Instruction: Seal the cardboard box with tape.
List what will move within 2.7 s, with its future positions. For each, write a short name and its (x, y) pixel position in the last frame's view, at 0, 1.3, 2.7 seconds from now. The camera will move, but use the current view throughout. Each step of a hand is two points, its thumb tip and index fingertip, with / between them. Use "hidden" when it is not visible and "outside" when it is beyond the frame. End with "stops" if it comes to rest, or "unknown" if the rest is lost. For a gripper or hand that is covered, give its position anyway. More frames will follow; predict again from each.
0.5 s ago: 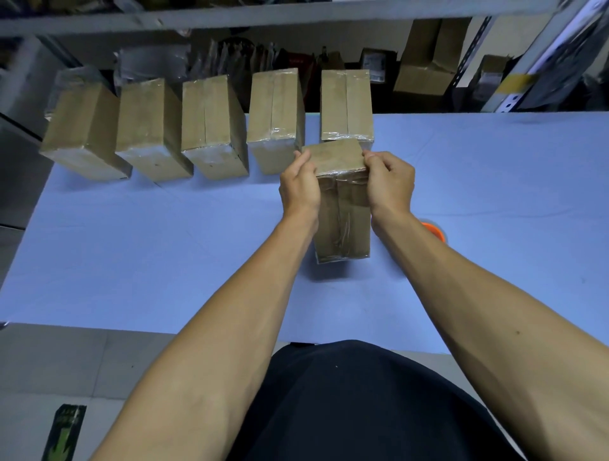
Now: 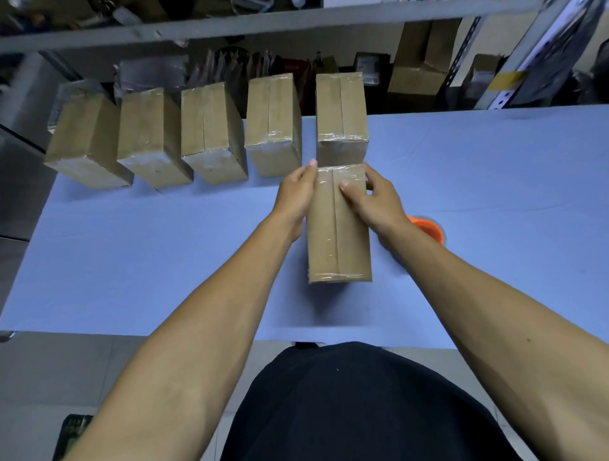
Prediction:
taped brown cardboard box: (339, 224) (399, 170) (424, 126)
left hand: (319, 163)/(328, 175) (386, 166)/(383, 146) (417, 122)/(410, 112)
right hand: (342, 184)/(343, 172) (414, 162)/(414, 143) (438, 121)/(427, 109)

